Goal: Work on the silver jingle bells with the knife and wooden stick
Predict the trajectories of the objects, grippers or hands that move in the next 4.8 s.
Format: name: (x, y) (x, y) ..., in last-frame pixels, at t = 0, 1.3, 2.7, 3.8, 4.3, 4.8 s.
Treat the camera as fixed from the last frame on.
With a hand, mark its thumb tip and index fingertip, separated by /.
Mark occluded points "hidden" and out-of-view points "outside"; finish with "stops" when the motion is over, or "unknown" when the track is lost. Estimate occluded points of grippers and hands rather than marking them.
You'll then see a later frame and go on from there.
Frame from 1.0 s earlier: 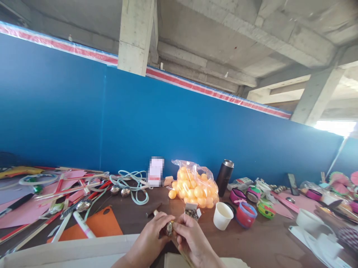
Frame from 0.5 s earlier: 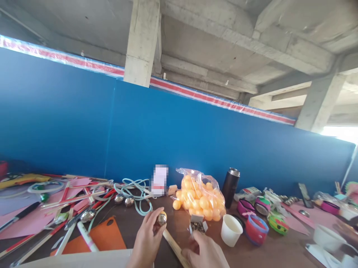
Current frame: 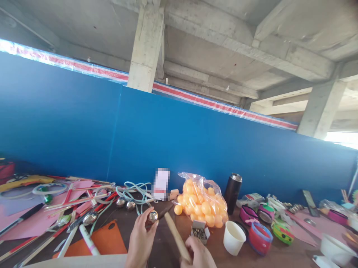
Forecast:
right hand: (189, 260)/(187, 255) (184, 260)/(177, 237) (184, 261)/(177, 240) (185, 258)/(178, 237) (185, 259)/(178, 238) (185, 262)/(177, 240)

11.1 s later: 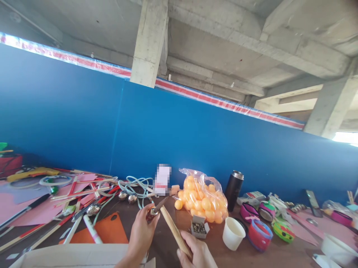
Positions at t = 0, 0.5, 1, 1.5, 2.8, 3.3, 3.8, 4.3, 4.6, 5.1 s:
small shiny silver bell: (154, 212) (154, 213) (155, 214) (154, 215) stops
left hand: (158, 213)/(154, 206) (158, 214)/(154, 207) (158, 215)/(156, 208) (158, 218)/(157, 208) (159, 221)/(158, 212) stops

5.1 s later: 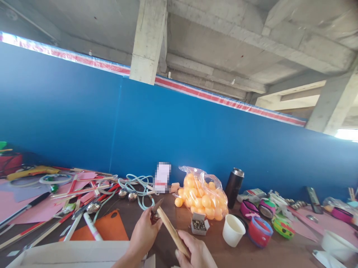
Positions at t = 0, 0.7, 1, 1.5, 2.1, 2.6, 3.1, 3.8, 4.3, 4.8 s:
left hand: (160, 218)/(158, 210) (159, 211)/(155, 205) (158, 211)/(154, 204) (159, 209)/(154, 204) (158, 210)/(154, 203) (158, 211)/(154, 204) (158, 214)/(157, 205) (158, 219)/(158, 211) stops

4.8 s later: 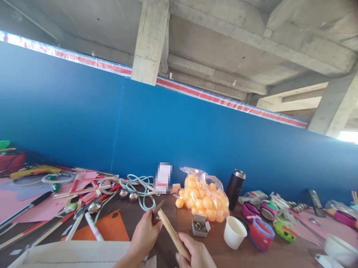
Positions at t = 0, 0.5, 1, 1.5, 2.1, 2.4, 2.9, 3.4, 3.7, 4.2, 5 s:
left hand: (159, 220)/(159, 213) (159, 220)/(159, 213) (160, 215)/(159, 207) (160, 213)/(156, 205) (160, 212)/(155, 205) (159, 212)/(155, 204) (160, 213)/(156, 205) (159, 214)/(157, 206) (158, 217)/(157, 206) (159, 218)/(158, 207) (160, 214)/(158, 207)
right hand: (183, 259)/(175, 242) (183, 259)/(174, 241) (182, 255)/(175, 235) (183, 251)/(177, 232) (182, 252)/(176, 232) (183, 253)/(176, 233) (182, 253)/(175, 234) (182, 255)/(175, 235) (181, 258)/(174, 239) (182, 258)/(174, 237) (182, 252)/(176, 234)

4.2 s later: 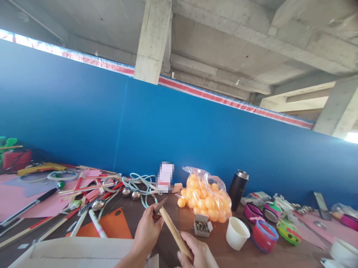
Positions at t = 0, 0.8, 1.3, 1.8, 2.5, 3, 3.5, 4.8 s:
left hand: (161, 216)/(160, 206) (162, 213)/(160, 206) (163, 211)/(158, 204) (163, 210)/(158, 204) (162, 212)/(160, 205) (161, 216)/(161, 206) (161, 217)/(161, 206) (162, 209)/(157, 203)

